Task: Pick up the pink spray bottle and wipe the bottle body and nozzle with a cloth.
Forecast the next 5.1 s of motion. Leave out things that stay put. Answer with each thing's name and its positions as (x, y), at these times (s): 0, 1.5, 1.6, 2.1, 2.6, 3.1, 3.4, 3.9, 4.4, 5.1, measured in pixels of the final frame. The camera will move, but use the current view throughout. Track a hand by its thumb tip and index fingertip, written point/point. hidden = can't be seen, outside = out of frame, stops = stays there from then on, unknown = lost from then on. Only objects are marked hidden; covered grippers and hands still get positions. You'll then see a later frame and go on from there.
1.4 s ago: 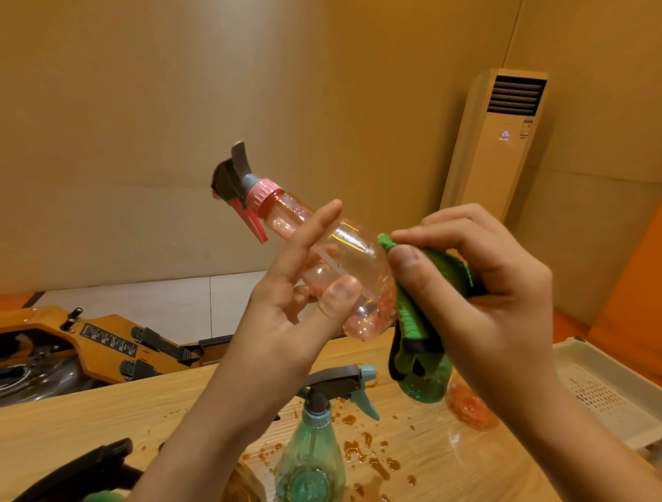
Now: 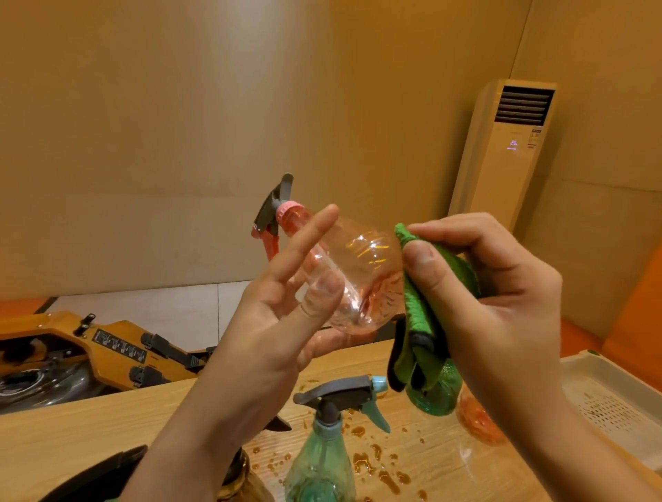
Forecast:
pink spray bottle: (339, 261) (330, 259) (335, 259) (341, 257) (350, 264) (340, 255) (349, 263) (338, 259) (338, 259) (339, 246)
green cloth with black trim: (426, 311) (409, 308) (420, 301) (422, 333) (412, 314) (402, 333) (416, 310) (405, 326) (407, 328) (359, 362)
left hand: (354, 283)/(343, 208) (350, 298)/(346, 211) (346, 296)/(342, 210) (339, 297)/(331, 201) (329, 259)/(345, 205) (305, 250)/(322, 188) (315, 259)/(340, 198) (307, 255)/(329, 191) (308, 244)/(331, 191) (298, 246)/(323, 177)
right hand: (414, 252)/(409, 241) (395, 257)/(396, 237) (410, 247)/(412, 228) (427, 260)/(411, 249) (391, 270)/(390, 255) (392, 277)/(390, 259) (402, 247)/(407, 235) (387, 276)/(390, 259) (386, 276)/(386, 260) (358, 325)/(360, 321)

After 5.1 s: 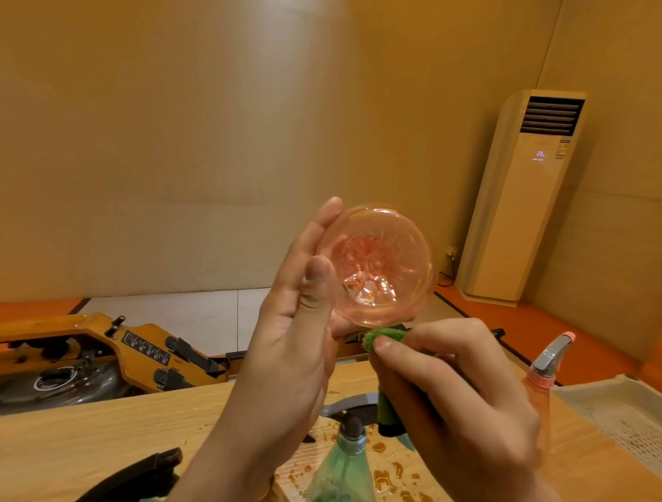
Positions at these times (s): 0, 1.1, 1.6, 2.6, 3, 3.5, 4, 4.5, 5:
pink spray bottle: (374, 265) (374, 261) (388, 275) (408, 310) (419, 310) (439, 291) (532, 391) (586, 451) (550, 500)
green cloth with black trim: (388, 378) (383, 417) (438, 350) (468, 332) (483, 344) (536, 395) outside outside outside
left hand: (336, 265)/(359, 198) (338, 262)/(354, 194) (352, 277)/(372, 212) (385, 298)/(407, 242) (393, 300)/(428, 258) (452, 340)/(469, 275) (527, 437)/(535, 355) (586, 477)/(572, 391) outside/(547, 444)
right hand: (388, 341)/(389, 337) (393, 341)/(398, 335) (465, 266)/(460, 257) (452, 285)/(457, 261) (470, 288)/(473, 277) (479, 302)/(459, 279) (569, 358)/(520, 335) (621, 439)/(602, 390) (561, 480)/(569, 448)

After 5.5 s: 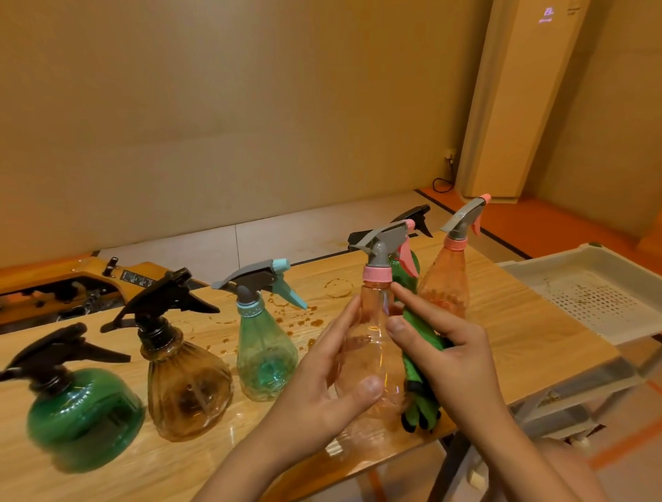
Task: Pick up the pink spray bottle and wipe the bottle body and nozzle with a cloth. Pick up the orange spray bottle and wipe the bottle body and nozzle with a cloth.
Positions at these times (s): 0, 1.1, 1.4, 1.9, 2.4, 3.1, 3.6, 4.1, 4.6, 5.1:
pink spray bottle: (372, 340) (339, 331) (331, 330) stops
orange spray bottle with pink trigger: (447, 274) (447, 274) (447, 274) (447, 274) (447, 274) (447, 274) (447, 274) (450, 274) (460, 306) (433, 372)
green cloth with black trim: (420, 373) (371, 353) (360, 349) (360, 355) (375, 355) (511, 341) (496, 318) (486, 319) (513, 349) (542, 385)
left hand: (392, 380)/(363, 292) (342, 357)/(330, 297) (336, 353)/(320, 295) (335, 355)/(315, 299) (335, 373)/(320, 316) (453, 306)/(456, 264) (455, 282)/(440, 240) (457, 290)/(446, 243) (475, 311)/(457, 256) (458, 387)/(429, 310)
right hand: (391, 329)/(394, 286) (350, 327)/(359, 291) (338, 327)/(346, 296) (338, 330)/(344, 300) (352, 331)/(355, 304) (477, 299)/(486, 270) (469, 276)/(474, 255) (464, 280)/(468, 259) (479, 304)/(486, 283) (514, 329)/(506, 308)

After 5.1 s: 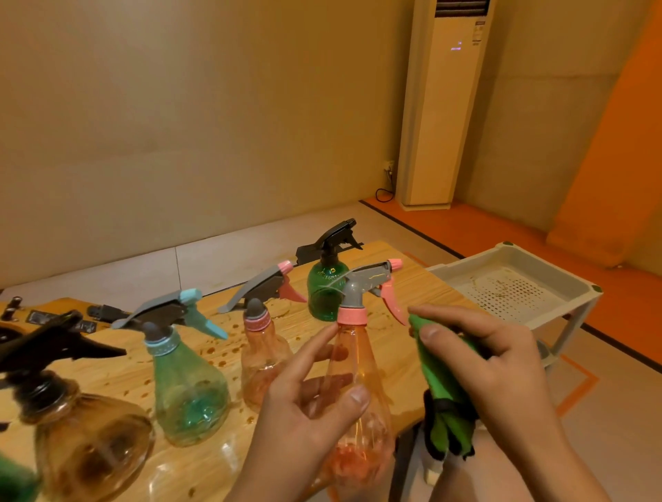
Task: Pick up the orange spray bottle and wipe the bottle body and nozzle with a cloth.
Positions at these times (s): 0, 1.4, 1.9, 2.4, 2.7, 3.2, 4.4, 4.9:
orange spray bottle with pink trigger: (354, 388) (174, 258) (139, 256) (119, 244) (115, 241) (103, 236) hidden hidden
green cloth with black trim: (445, 388) (252, 184) (219, 181) (232, 164) (210, 145) (203, 175) (183, 157) (179, 168)
left hand: (376, 400)/(347, 325) (184, 265)/(144, 157) (137, 272)/(107, 154) (108, 258)/(86, 140) (88, 268)/(81, 144) (61, 247)/(58, 139) unknown
right hand: (420, 336)/(410, 318) (235, 104)/(232, 86) (201, 152)/(202, 117) (208, 118)/(210, 89) (184, 94)/(179, 53) (167, 124)/(167, 97) (151, 89)/(136, 60) (143, 103)/(128, 78)

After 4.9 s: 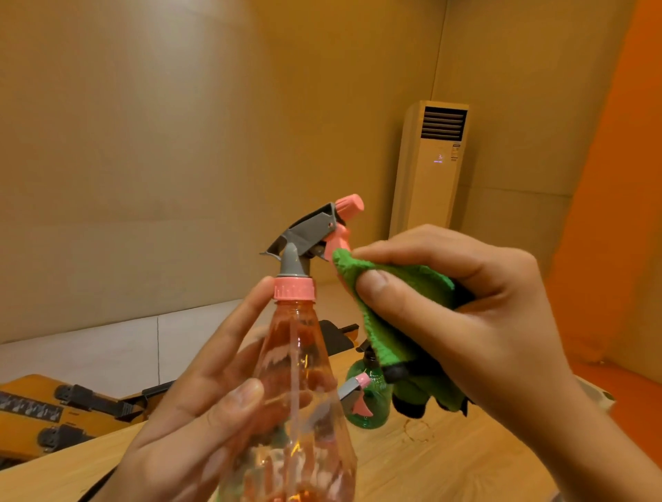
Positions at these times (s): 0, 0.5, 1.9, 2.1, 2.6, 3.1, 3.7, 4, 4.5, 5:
orange spray bottle with pink trigger: hidden (288, 386) (299, 404) (301, 406) (297, 402) (296, 405) (296, 409) (301, 411) (312, 418) (325, 451)
green cloth with black trim: (401, 336) (398, 338) (376, 299) (369, 316) (387, 310) (384, 319) (353, 342) (354, 344) (366, 352) (409, 353)
right hand: (372, 280)/(357, 258) (372, 296)/(364, 272) (350, 260)/(350, 241) (337, 278)/(335, 257) (366, 260)/(362, 246) (363, 278)/(357, 261) (330, 301)/(323, 276) (327, 305)/(320, 284) (338, 308)/(327, 288) (354, 294)/(341, 283)

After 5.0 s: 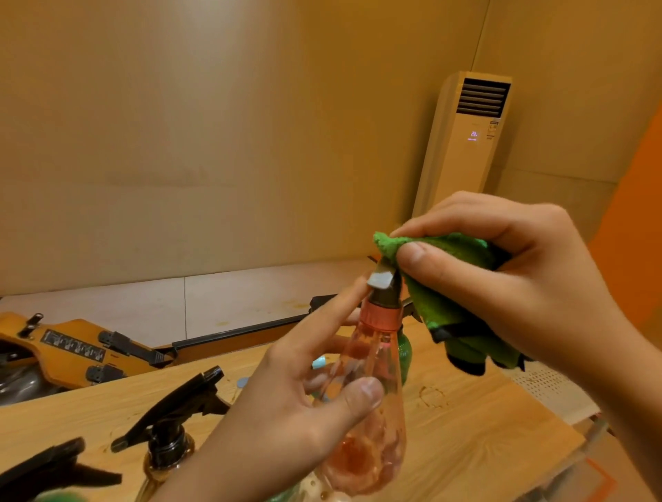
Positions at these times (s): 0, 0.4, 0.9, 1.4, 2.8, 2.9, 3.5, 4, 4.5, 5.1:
orange spray bottle with pink trigger: (370, 383) (379, 401) (376, 396) (370, 392) (349, 377) (349, 377) (354, 394) (364, 393) (362, 386) (372, 397)
green cloth with black trim: (455, 305) (503, 319) (513, 335) (503, 340) (464, 325) (458, 318) (446, 304) stops
left hand: (389, 386)/(380, 282) (402, 409)/(407, 299) (392, 398)/(406, 302) (388, 392)/(402, 300) (378, 382)/(374, 287) (373, 377)/(372, 293) (386, 379)/(371, 287) (386, 397)/(338, 267) (383, 398)/(341, 266) (375, 396)/(345, 261)
right hand: (406, 248)/(392, 238) (443, 263)/(425, 254) (451, 288)/(433, 274) (446, 304)/(421, 289) (410, 303)/(399, 275) (405, 298)/(401, 272) (421, 287)/(416, 268) (435, 282)/(434, 267) (441, 280)/(437, 267) (442, 277)/(439, 263)

